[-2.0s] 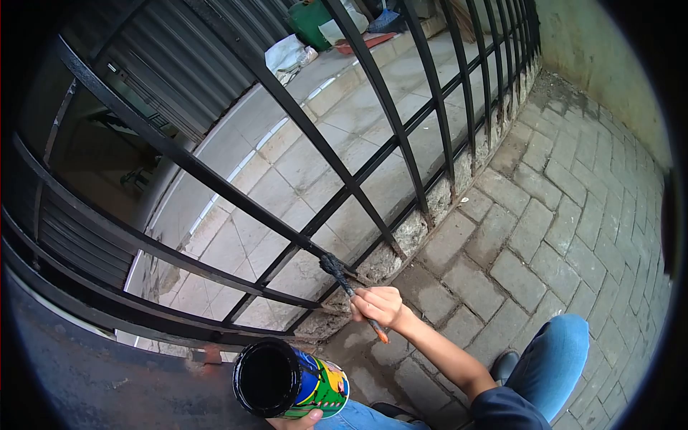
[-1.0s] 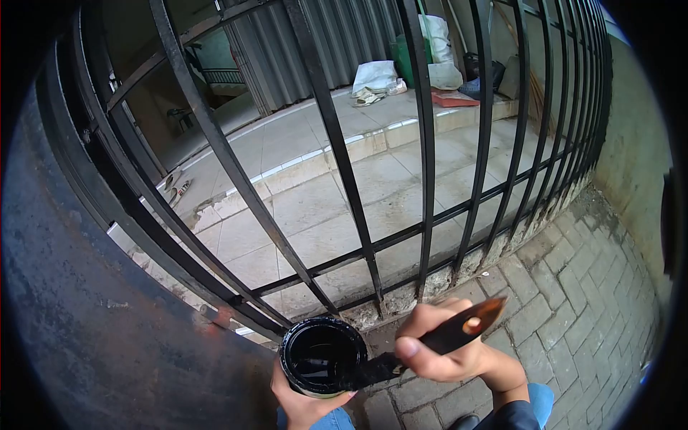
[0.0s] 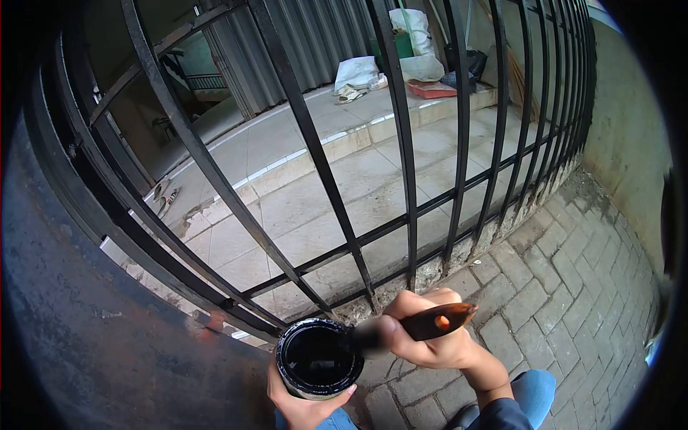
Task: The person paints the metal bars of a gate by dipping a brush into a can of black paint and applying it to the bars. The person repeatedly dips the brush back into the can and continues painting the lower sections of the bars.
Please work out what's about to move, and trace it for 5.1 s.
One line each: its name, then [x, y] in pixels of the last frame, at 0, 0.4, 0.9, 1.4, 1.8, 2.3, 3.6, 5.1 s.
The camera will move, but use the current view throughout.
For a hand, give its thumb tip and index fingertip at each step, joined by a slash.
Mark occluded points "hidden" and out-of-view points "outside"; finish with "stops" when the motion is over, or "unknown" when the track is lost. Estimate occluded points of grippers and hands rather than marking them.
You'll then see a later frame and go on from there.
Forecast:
open can of black paint: [319, 359] [296, 363] hidden hidden hidden [298, 370] [294, 373] [291, 377]
paintbrush with orange-tipped handle: [409, 328] [405, 308] [383, 315] [380, 305] [385, 312] [380, 310] [387, 315] [385, 310]
left hand: [354, 385]/[298, 347] [331, 391]/[277, 356] unknown
right hand: [376, 323]/[393, 326] [411, 307]/[410, 303] [385, 316]/[385, 315] [382, 306]/[383, 306] [382, 309]/[385, 311] [381, 313]/[383, 314] [381, 310]/[386, 315] [380, 305]/[383, 309]

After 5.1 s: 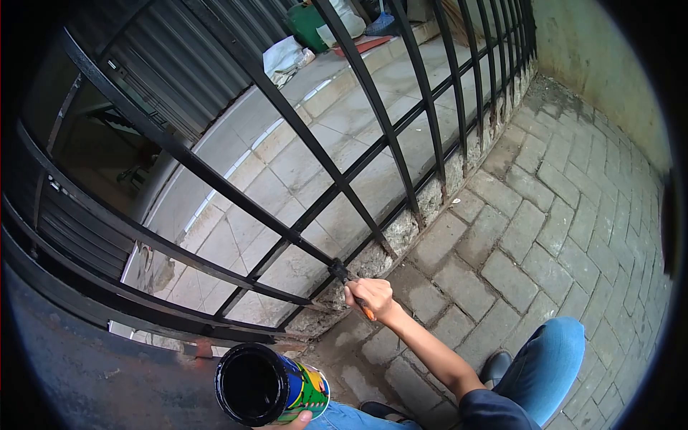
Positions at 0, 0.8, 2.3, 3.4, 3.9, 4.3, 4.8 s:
paintbrush with orange-tipped handle: [353, 289] [353, 294] [350, 294] [339, 290] [345, 291] [331, 285] [397, 266]
right hand: [346, 286]/[350, 289] [349, 292]/[352, 293] [352, 296]/[355, 298] [333, 286]/[338, 289] [339, 288]/[344, 292] [332, 286]/[333, 286] [399, 262]/[397, 260]

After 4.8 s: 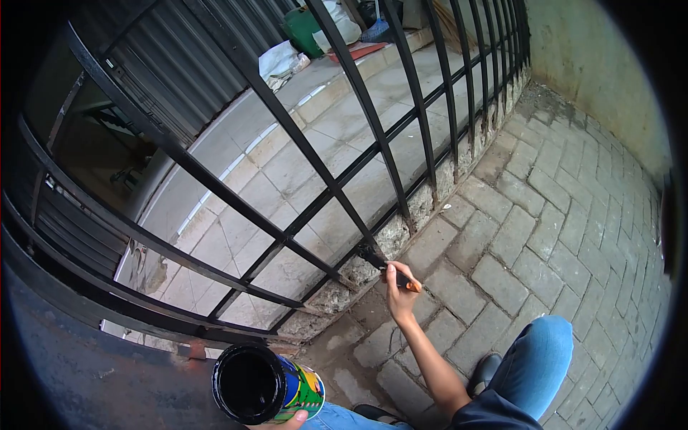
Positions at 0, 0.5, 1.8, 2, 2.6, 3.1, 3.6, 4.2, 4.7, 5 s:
open can of black paint: [265, 387] [266, 387] hidden hidden [280, 329] [313, 312] [336, 314] [344, 338] [328, 354] [336, 352]
paintbrush with orange-tipped handle: [388, 270] [384, 275] hidden hidden [230, 283] [355, 316] [398, 302] [382, 342] [382, 283] [371, 290]

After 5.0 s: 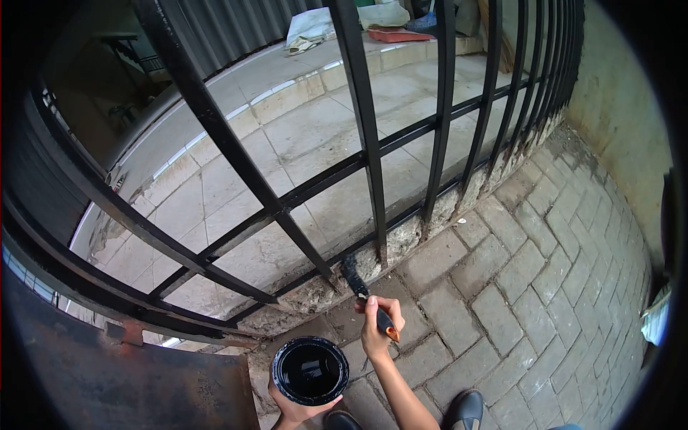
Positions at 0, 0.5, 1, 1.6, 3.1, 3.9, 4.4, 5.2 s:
open can of black paint: [310, 371] [316, 365] [321, 366] [328, 369] [325, 362] [318, 356] stops
paintbrush with orange-tipped handle: [370, 302] [383, 292] [385, 292] [354, 375] [412, 348] [384, 294] stops
left hand: [338, 399]/[288, 355] [343, 391]/[309, 355] [345, 393]/[310, 355] [344, 384]/[301, 345] stops
right hand: [375, 297]/[375, 302] [385, 291]/[383, 296] [395, 285]/[393, 292] [336, 377]/[346, 371] [397, 339]/[414, 347] [391, 294]/[386, 289] [400, 284]/[392, 281] [396, 288]/[388, 285]

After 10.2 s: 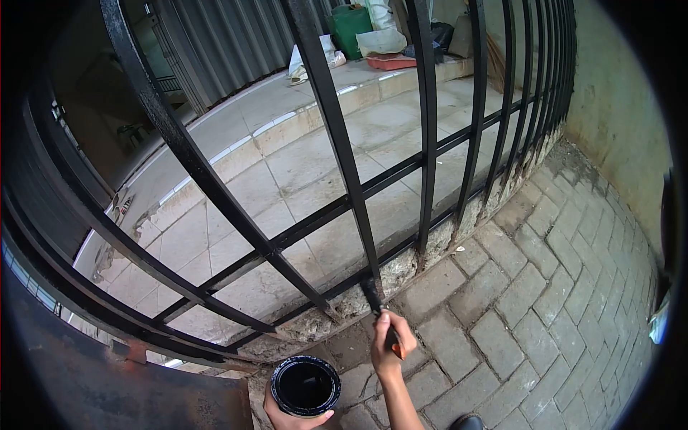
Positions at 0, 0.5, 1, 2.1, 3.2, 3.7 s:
paintbrush with orange-tipped handle: [383, 318] [390, 315] [393, 314] [374, 317] [346, 306] [349, 316]
right hand: [381, 315]/[380, 313] [390, 312]/[387, 311] [396, 309]/[389, 310] [384, 311]/[376, 315] [337, 303]/[344, 305] [346, 306]/[352, 312]

